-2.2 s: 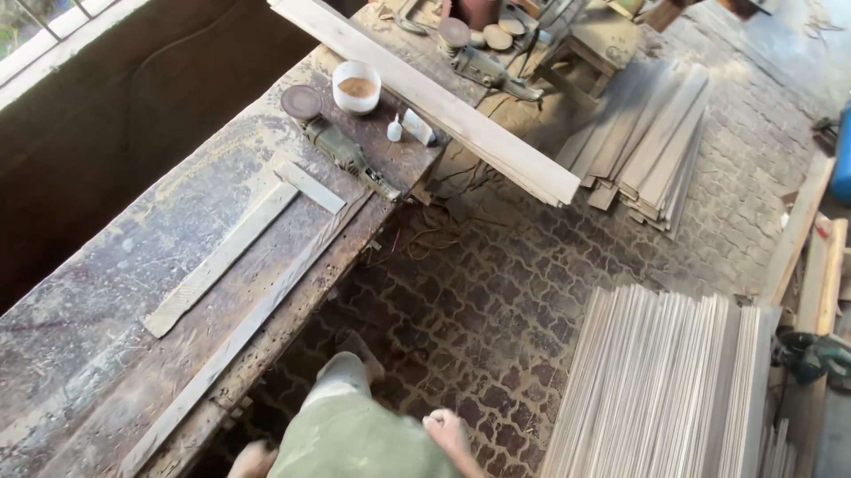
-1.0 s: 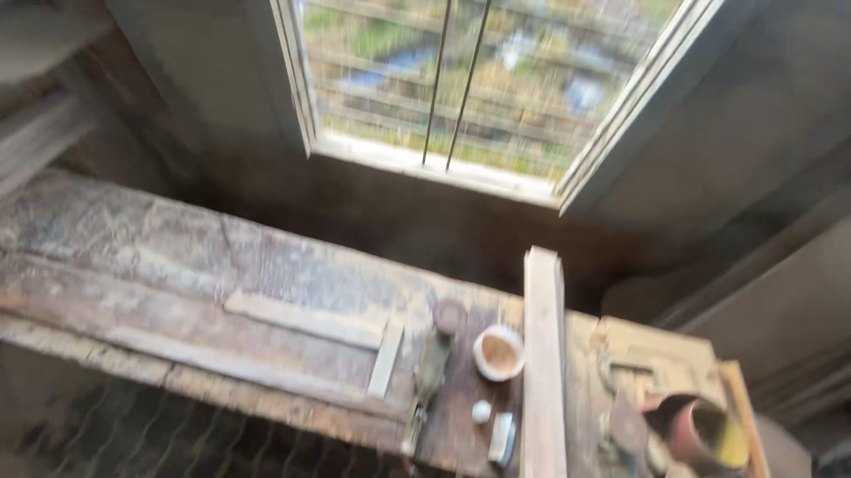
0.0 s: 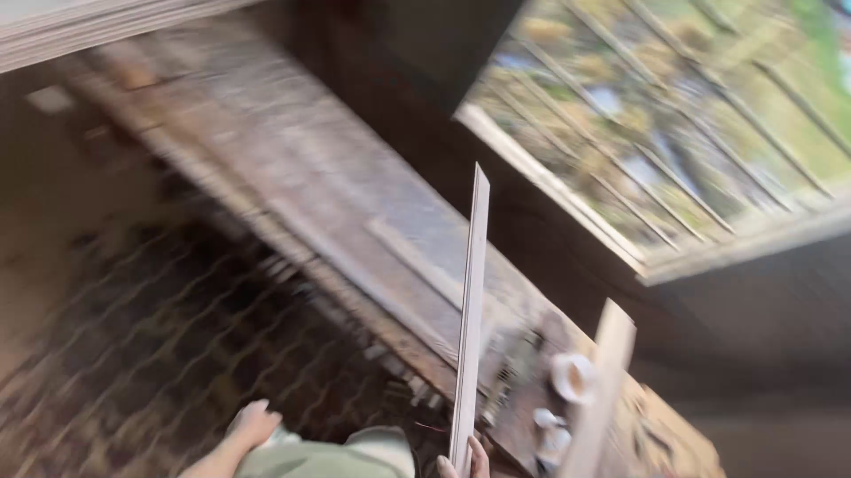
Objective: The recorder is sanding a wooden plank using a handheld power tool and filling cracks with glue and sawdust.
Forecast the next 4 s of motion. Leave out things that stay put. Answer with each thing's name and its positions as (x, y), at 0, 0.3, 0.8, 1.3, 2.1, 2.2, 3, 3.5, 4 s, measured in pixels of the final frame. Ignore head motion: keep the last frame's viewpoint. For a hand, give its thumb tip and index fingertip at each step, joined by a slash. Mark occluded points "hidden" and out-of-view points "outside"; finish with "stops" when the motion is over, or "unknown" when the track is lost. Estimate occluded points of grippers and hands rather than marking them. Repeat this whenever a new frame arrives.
long pale wooden plank: (468, 352) (344, 306) (346, 254) (424, 331) (389, 324) (383, 322) (366, 338) (325, 305) (303, 303)
olive-green angle grinder with sanding disc: (512, 372) (512, 372) (512, 372) (512, 372) (605, 464) (606, 468) (591, 449) stops
left hand: (276, 414)/(267, 405) outside outside (411, 370)/(403, 343) (377, 377)/(395, 355) (375, 375)/(392, 356) (404, 392)/(409, 371) (270, 284)/(258, 265) (242, 259)/(231, 242)
right hand: (435, 452)/(465, 431) (387, 388)/(402, 351) (392, 325)/(402, 291) (568, 476)/outside outside outside outside outside (398, 420)/(426, 413)

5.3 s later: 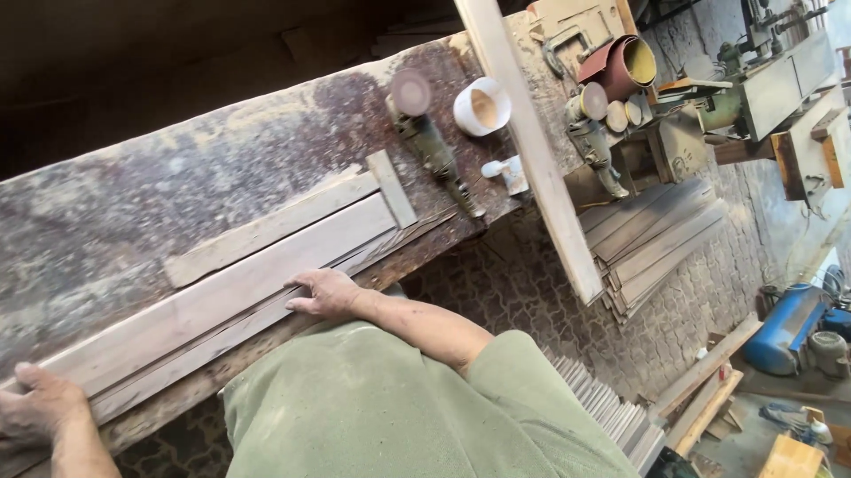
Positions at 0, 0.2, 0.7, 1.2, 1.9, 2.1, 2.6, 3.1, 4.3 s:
long pale wooden plank: (213, 300) (162, 315) (164, 370) stops
small white glue bottle with nozzle: (492, 169) (492, 169) (481, 156) (477, 156) (506, 186) (523, 197) (489, 210) (427, 289) outside
white plastic cup of sawdust: (481, 108) (481, 108) (481, 108) (481, 108) (481, 108) (481, 108) (481, 108) (516, 72) (124, 356)
right hand: (292, 303)/(291, 276) (352, 263)/(350, 253) (474, 159)/(487, 150) (529, 139)/(515, 136) (532, 169)/(535, 161) (553, 186)/(554, 175) (586, 129)/(590, 127) (520, 110)/(522, 94) (155, 351)/(157, 338)

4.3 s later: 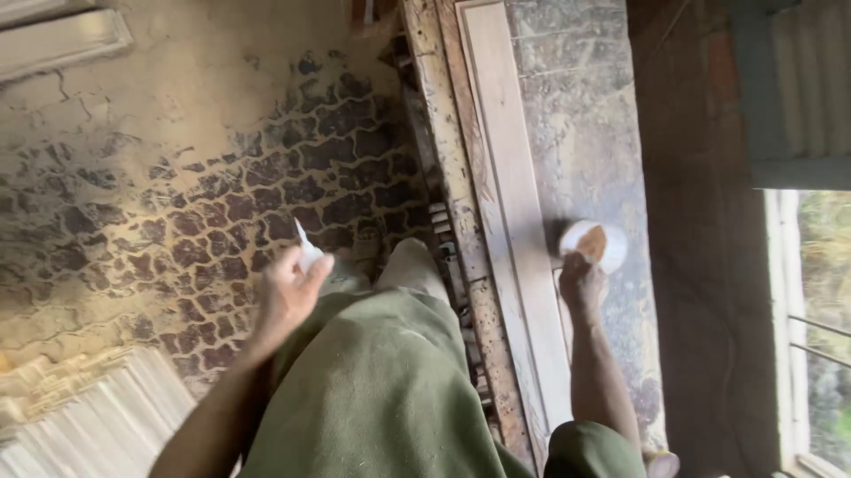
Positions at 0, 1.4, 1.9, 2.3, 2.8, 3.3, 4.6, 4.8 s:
small white glue bottle with nozzle: (310, 256) (478, 107) (484, 96) (487, 92) (488, 94) (491, 103) (478, 30) (482, 10)
white plastic cup of sawdust: (593, 246) (576, 294) stops
left hand: (333, 262)/(325, 261) (488, 118)/(474, 110) (498, 108)/(480, 103) (501, 103)/(480, 99) (501, 100)/(481, 103) (501, 110)/(482, 115) (487, 44)/(467, 46) (491, 21)/(469, 24)
right hand: (573, 252)/(577, 253) (614, 235)/(609, 237) (523, 107)/(530, 100) (480, 121)/(526, 106) (476, 134)/(514, 116) (479, 193)/(520, 184) (447, 85)/(499, 77) (444, 63)/(497, 56)

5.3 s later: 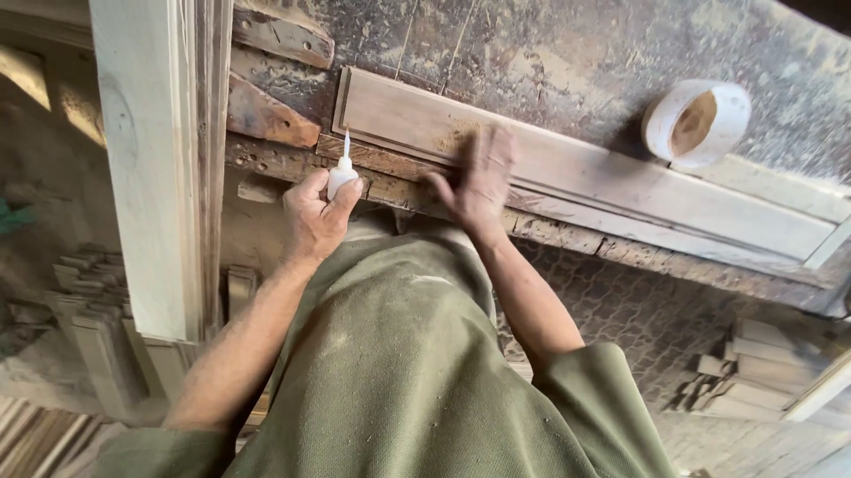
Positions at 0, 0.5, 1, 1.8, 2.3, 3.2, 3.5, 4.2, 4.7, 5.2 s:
small white glue bottle with nozzle: (342, 178) (347, 178) (351, 175) (363, 172) (372, 165) (415, 145) (428, 143) (464, 141) (446, 149) (558, 201)
left hand: (358, 183)/(345, 192) (365, 186)/(350, 191) (370, 183)/(352, 189) (383, 178)/(365, 183) (391, 174)/(374, 175) (433, 155)/(410, 156) (449, 155)/(423, 157) (473, 151)/(455, 163) (463, 158)/(440, 165) (572, 208)/(550, 206)
right hand: (433, 180)/(495, 135) (424, 198)/(453, 140) (425, 156)/(490, 116) (411, 180)/(456, 129) (429, 169)/(479, 120) (527, 153)/(595, 130) (403, 173)/(428, 106) (597, 180)/(644, 178) (577, 181)/(626, 174) (557, 231)/(589, 188)

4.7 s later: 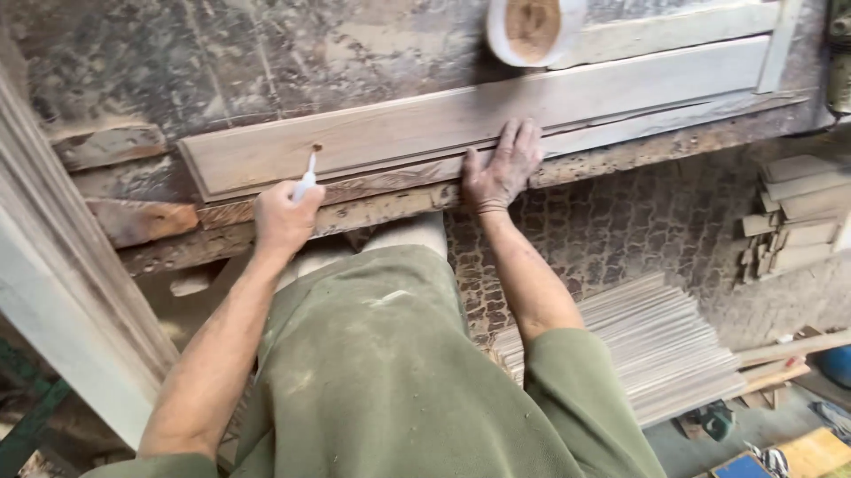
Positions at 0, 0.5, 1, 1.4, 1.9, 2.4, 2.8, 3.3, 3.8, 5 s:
small white glue bottle with nozzle: (304, 186) (442, 183) (496, 184) (486, 171) (493, 171) (477, 173) (471, 170) (455, 185) (434, 201) (467, 153)
white plastic cup of sawdust: (535, 24) (535, 24) (535, 24) (535, 24) (535, 24) (649, 29) (626, 49) stops
left hand: (322, 188)/(311, 201) (457, 185)/(441, 189) (507, 187)/(495, 200) (502, 173)/(490, 187) (507, 172)/(496, 172) (493, 174)/(479, 173) (486, 169)/(478, 176) (469, 182)/(461, 183) (447, 201)/(434, 199) (456, 160)/(451, 168)
right hand: (470, 147)/(516, 118) (473, 205)/(482, 151) (690, 138)/(743, 116) (686, 141)/(739, 119) (636, 149)/(642, 151) (633, 62)/(641, 50) (663, 10)/(666, 16) (487, 119)/(486, 110) (462, 200)/(448, 155) (566, 181)/(582, 133)

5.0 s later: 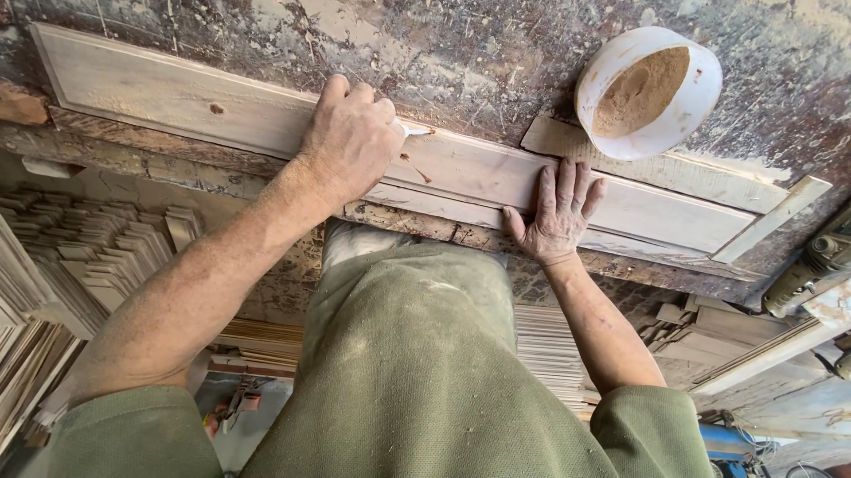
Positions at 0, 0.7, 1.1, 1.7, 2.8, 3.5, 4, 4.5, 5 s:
small white glue bottle with nozzle: (403, 131) (446, 143) (486, 155) (478, 166) (572, 212) (739, 186) (743, 182) (735, 183) (711, 249)
left hand: (384, 134)/(375, 140) (424, 139)/(411, 153) (463, 156)/(455, 160) (467, 172)/(460, 173) (575, 228)/(577, 204) (730, 198)/(732, 189) (733, 193)/(730, 187) (729, 193)/(724, 187) (716, 264)/(724, 244)
right hand: (505, 208)/(549, 165) (503, 210)/(548, 172) (505, 212)/(548, 175) (508, 213)/(548, 171) (533, 233)/(528, 240) (756, 253)/(811, 261) (742, 244)/(792, 248) (739, 242)/(788, 244) (711, 264)/(718, 238)

